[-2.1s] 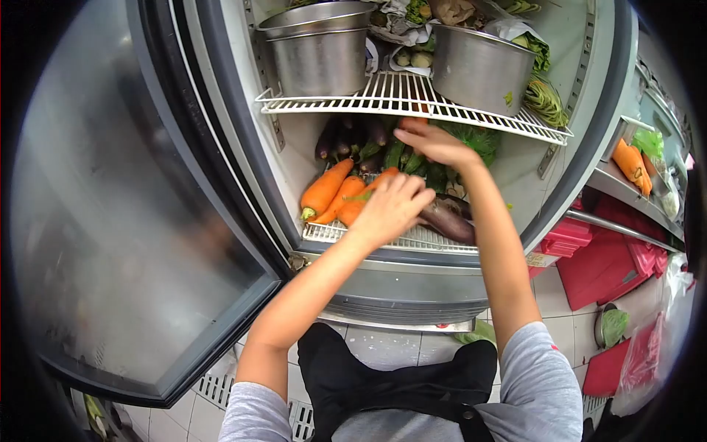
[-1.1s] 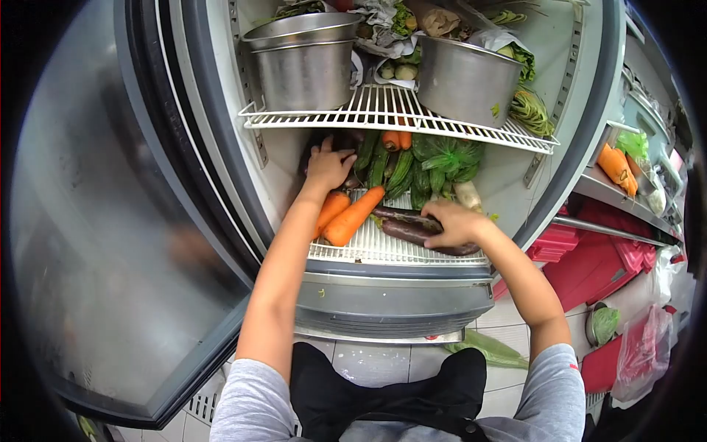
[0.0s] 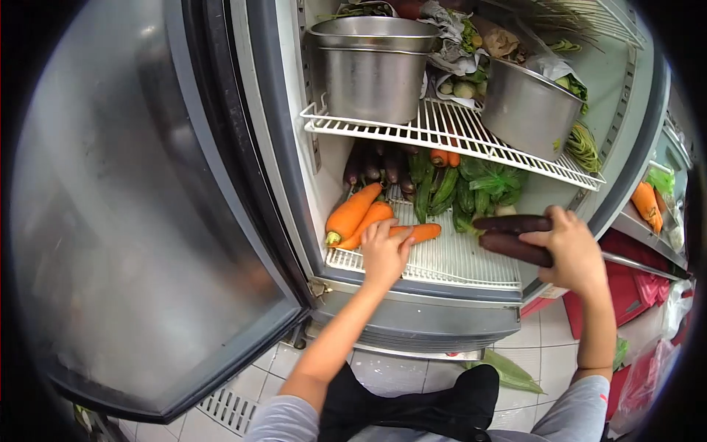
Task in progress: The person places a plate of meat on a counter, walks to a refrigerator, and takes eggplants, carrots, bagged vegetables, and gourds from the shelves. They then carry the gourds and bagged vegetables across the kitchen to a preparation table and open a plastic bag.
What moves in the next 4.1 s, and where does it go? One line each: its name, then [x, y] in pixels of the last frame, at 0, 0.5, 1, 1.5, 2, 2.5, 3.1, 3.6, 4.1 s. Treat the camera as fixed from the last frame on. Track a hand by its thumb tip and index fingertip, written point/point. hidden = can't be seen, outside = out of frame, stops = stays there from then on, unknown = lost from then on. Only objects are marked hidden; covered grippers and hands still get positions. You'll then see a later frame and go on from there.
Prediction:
thick trimmed carrot: [645, 203] [645, 203] [645, 203] [645, 203] [647, 196] [645, 199] [422, 153] hidden hidden
bunch of trimmed carrots: [656, 206] [656, 206] [656, 206] [656, 208] [652, 196] [651, 197] [644, 197] [645, 205] [649, 213]
left hand: [413, 242]/[409, 230] [408, 237]/[404, 235] [395, 229]/[390, 222] [395, 172]/[376, 159] [657, 249]/[664, 234] [651, 240]/[657, 236] [435, 174]/[440, 158] [413, 134]/[409, 118] [618, 310]/[610, 297]
right hand: [546, 271]/[527, 239] [375, 141]/[376, 130] [370, 173]/[377, 150] [659, 210]/[662, 209] [652, 207]/[650, 205] [645, 199]/[646, 192] [642, 208]/[642, 187] [639, 213]/[643, 191] [647, 227]/[650, 212]

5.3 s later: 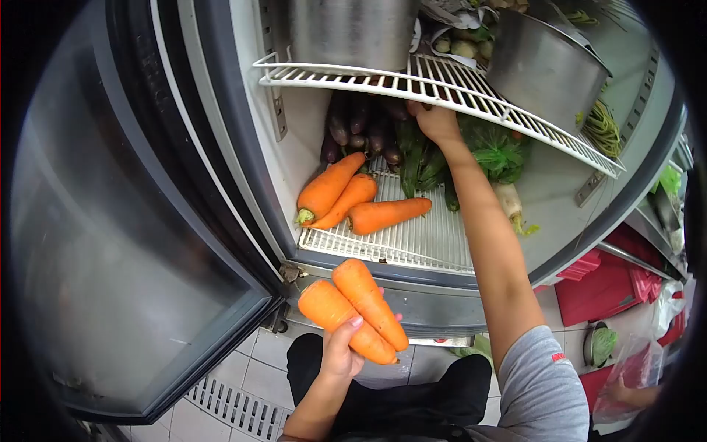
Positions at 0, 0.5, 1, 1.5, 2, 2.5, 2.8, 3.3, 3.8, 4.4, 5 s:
large carrot with green stem: [329, 186] [329, 186] [329, 186] [338, 178] [361, 183] hidden hidden hidden hidden hidden hidden
large orange carrot: [350, 199] [350, 199] [350, 199] [350, 199] [350, 199] [350, 199] [350, 199] [370, 201] hidden hidden hidden
large orange carrot: [388, 214] [388, 214] [388, 214] [388, 214] [457, 139] hidden hidden hidden hidden hidden hidden
bunch of trimmed carrots: [353, 313] [402, 167] hidden hidden hidden hidden hidden hidden hidden hidden hidden
left hand: [357, 316]/[367, 284] [423, 201]/[394, 172] [393, 233]/[375, 216] [332, 203]/[322, 173] [371, 216]/[344, 193] [440, 87]/[434, 77] [426, 98]/[416, 89] [364, 218]/[354, 190] [408, 73]/[408, 64] [345, 198]/[326, 171] [433, 83]/[430, 78]
right hand: [412, 98]/[419, 87] [405, 209]/[422, 164] [381, 91]/[396, 75] [423, 220]/[413, 199] [477, 173]/[485, 158] [467, 129]/[473, 116] [415, 206]/[406, 195] [499, 152]/[524, 139] [499, 159]/[526, 142] stops

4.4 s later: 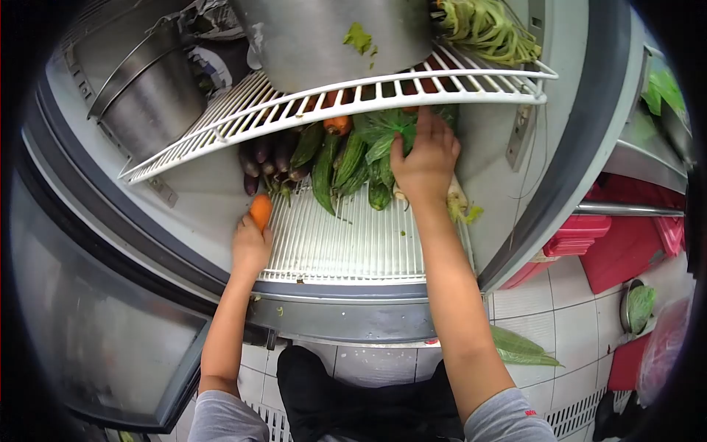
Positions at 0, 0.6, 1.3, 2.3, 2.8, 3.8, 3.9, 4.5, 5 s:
tapered orange carrot: hidden hidden hidden hidden hidden hidden [392, 119] [407, 111] [358, 126]
green bag of leafy vegetables: [389, 133] [388, 125] [393, 125] [407, 126] [391, 119] [400, 180] [420, 203] [475, 380] [426, 360]
left hand: [265, 226]/[242, 207] [309, 83]/[308, 78] [363, 80]/[357, 72] [367, 116]/[357, 96] [330, 86]/[338, 80] [337, 131]/[361, 111] [343, 137]/[367, 109] [419, 125]/[384, 96] [339, 237]/[324, 204]
right hand: [401, 137]/[428, 102] [398, 135]/[429, 99] [395, 132]/[439, 95] [439, 129]/[442, 120] [406, 154]/[450, 126] [404, 200]/[493, 176] [427, 250]/[513, 223] [528, 421]/[529, 359] [504, 379]/[474, 327]

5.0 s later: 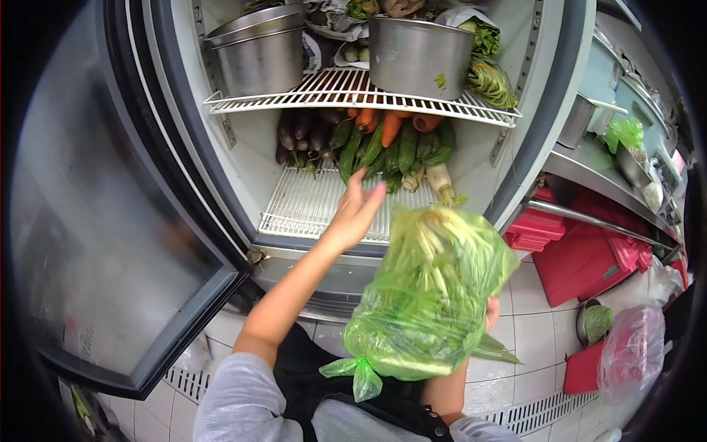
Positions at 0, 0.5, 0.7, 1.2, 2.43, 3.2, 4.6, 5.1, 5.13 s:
green bag of leafy vegetables: [431, 293] [342, 224] [340, 227] [347, 229] [359, 241] [392, 128] [400, 129] stops
bunch of ridged green gourds: [486, 348] [486, 348] [486, 348] [486, 348] [486, 348] hidden [474, 337] [467, 349] [467, 350]
thin translucent green plastic bag: [483, 346] [483, 346] [483, 346] [483, 346] [483, 346] hidden [465, 335] [456, 343] [455, 344]
left hand: [387, 187]/[365, 172] [323, 220]/[311, 186] [325, 230]/[318, 197] [338, 266]/[309, 215] [348, 277]/[335, 239] [323, 219]/[318, 211] [433, 347]/[444, 335] [447, 371]/[449, 365] [449, 371]/[449, 367]
right hand: [493, 292]/[468, 258] [406, 222]/[437, 202] [372, 234]/[399, 197] [374, 267]/[385, 244] [370, 271]/[397, 241] [408, 93]/[423, 84] [460, 345]/[459, 345] [457, 369]/[454, 369] [458, 369]/[456, 369]

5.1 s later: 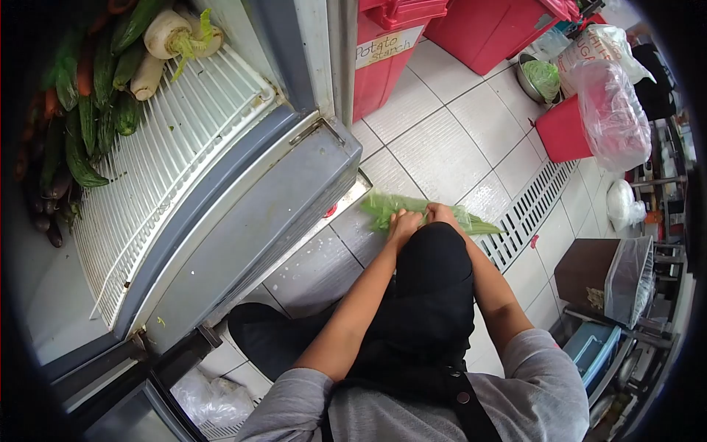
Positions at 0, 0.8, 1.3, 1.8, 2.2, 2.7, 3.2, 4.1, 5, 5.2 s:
long ridged green gourd: hidden hidden hidden hidden [371, 218] [332, 285] outside [358, 251] [400, 251] [422, 251]
bunch of ridged green gourds: [429, 212] [404, 224] [387, 228] [379, 223] [370, 231] [330, 264] stops
thin translucent green plastic bag: [407, 209] [378, 231] [358, 230] [361, 223] [357, 225] [318, 269] stops
left hand: [423, 226]/[418, 219] [318, 264]/[314, 257] [360, 259]/[358, 250] [347, 257]/[347, 246] [370, 226]/[364, 222] [300, 305]/[295, 299] outside [197, 48]/[202, 42] [171, 41]/[189, 29] [212, 104]/[226, 65]
right hand: [431, 213]/[428, 214] [466, 190]/[463, 188] [407, 231]/[401, 223] [421, 220]/[416, 208] [398, 230]/[390, 217] [419, 220]/[412, 204] [416, 319]/[348, 264] [444, 365]/[421, 256] [480, 362]/[456, 318] [492, 329]/[496, 299]

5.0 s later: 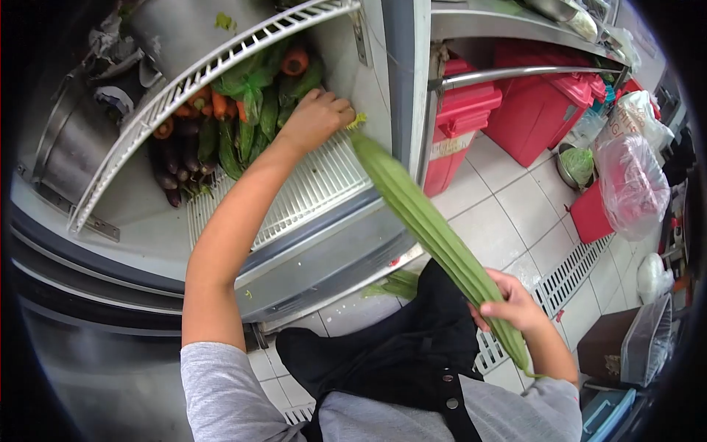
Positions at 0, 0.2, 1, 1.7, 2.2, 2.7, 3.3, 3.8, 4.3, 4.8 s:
long ridged green gourd: [440, 245] [455, 283] [538, 350] hidden hidden hidden hidden hidden hidden hidden
bunch of ridged green gourds: [400, 285] [400, 285] [429, 291] [629, 265] hidden hidden hidden hidden hidden hidden
thin translucent green plastic bag: [389, 287] [389, 287] [432, 285] [614, 257] hidden hidden hidden hidden hidden hidden
left hand: [336, 122]/[347, 119] [364, 168]/[375, 152] [411, 306]/[419, 284] [605, 292]/[575, 262] unknown
right hand: [477, 313]/[465, 290] [499, 344]/[502, 319] [517, 388]/[524, 385] unknown

